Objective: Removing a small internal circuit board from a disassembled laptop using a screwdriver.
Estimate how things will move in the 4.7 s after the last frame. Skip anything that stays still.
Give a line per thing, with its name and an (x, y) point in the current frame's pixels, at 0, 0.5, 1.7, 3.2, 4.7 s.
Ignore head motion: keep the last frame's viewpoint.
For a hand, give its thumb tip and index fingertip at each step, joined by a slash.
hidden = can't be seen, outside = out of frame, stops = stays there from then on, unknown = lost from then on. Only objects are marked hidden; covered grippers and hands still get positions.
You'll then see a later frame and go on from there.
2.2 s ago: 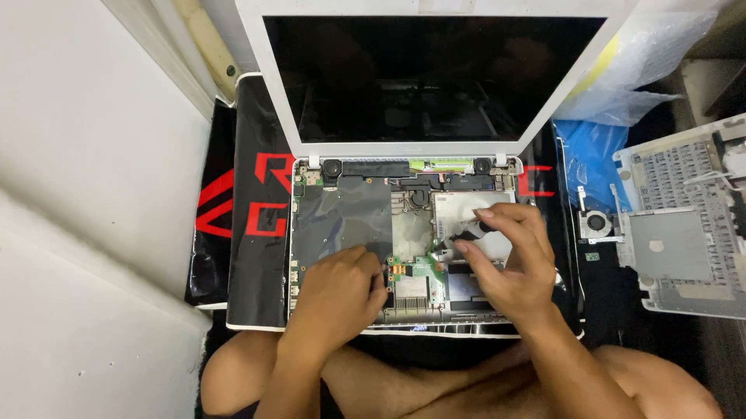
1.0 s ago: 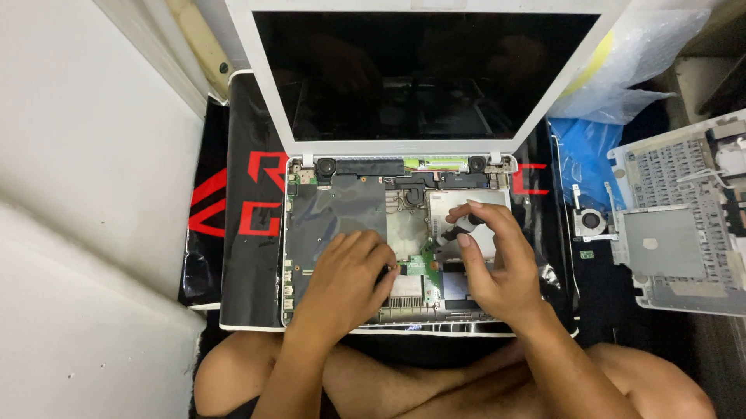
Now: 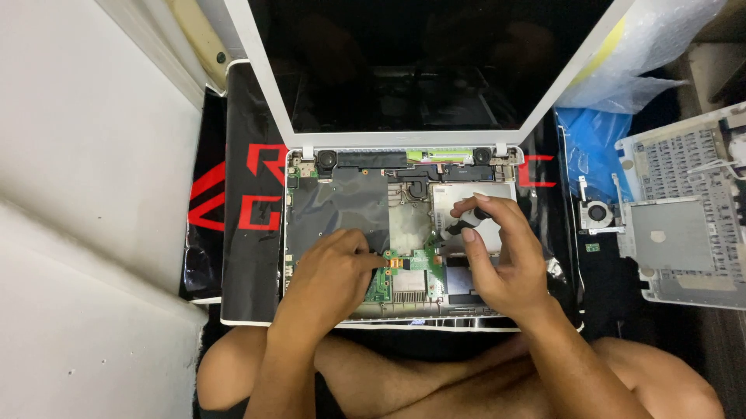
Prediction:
small black screwdriver: (462, 223) (462, 226) (461, 223) (465, 252) (454, 284)
left hand: (364, 264)/(378, 267) (367, 264)/(379, 269) (406, 271)/(407, 250) (449, 290)/(446, 252) (449, 310)/(454, 283)
right hand: (465, 226)/(472, 194) (455, 232)/(470, 207) (457, 230)/(471, 208) (463, 263)/(469, 220) (458, 302)/(459, 288)

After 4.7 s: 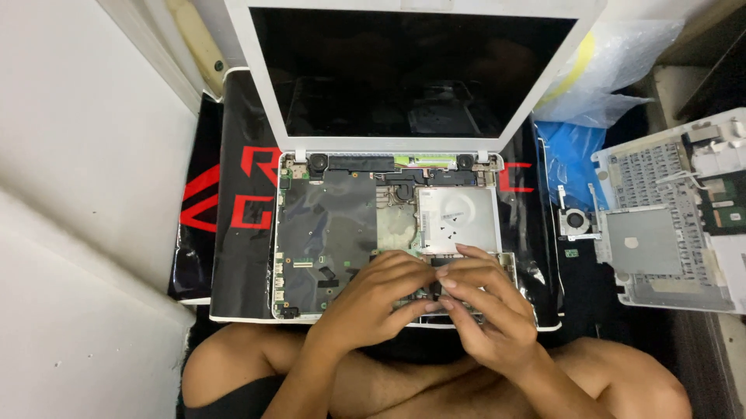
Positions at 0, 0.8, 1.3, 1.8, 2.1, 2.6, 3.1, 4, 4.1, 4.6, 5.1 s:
small black screwdriver: (438, 283) hidden hidden (437, 294) (436, 294) (435, 293) (433, 293) (431, 291) (430, 291) (424, 293) hidden
left hand: (433, 308)/(438, 282) (434, 309)/(443, 286) (430, 304)/(440, 282) (443, 305)/(425, 289) (434, 309)/(439, 291) (427, 313)/(439, 283) (436, 303)/(425, 291) (432, 305)/(435, 290) (441, 308)/(430, 292) (429, 306)/(428, 290) (434, 308)/(439, 292)
right hand: (442, 301)/(442, 286) (422, 302)/(432, 295) (424, 295)/(437, 284) (419, 310)/(431, 293) (427, 306)/(424, 298) (424, 311)/(422, 303) (422, 303)/(433, 295) (431, 301)/(425, 295) (413, 315)/(428, 298) (431, 304)/(424, 296) (438, 303)/(426, 295)

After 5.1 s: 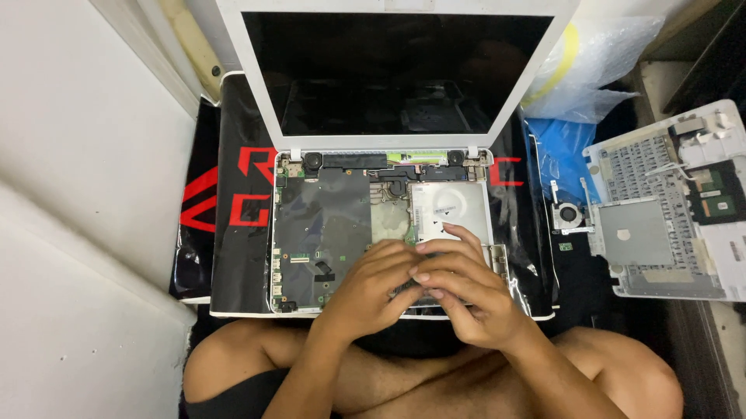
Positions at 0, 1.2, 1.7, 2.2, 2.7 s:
left hand: (425, 293)/(430, 277) (426, 287)/(413, 273) (423, 287)/(412, 272) (421, 285)/(417, 260) (408, 288)/(405, 272)
right hand: (429, 289)/(417, 280) (417, 292)/(428, 283) (415, 294)/(421, 281) (422, 286)/(429, 270) (443, 273)/(438, 241)

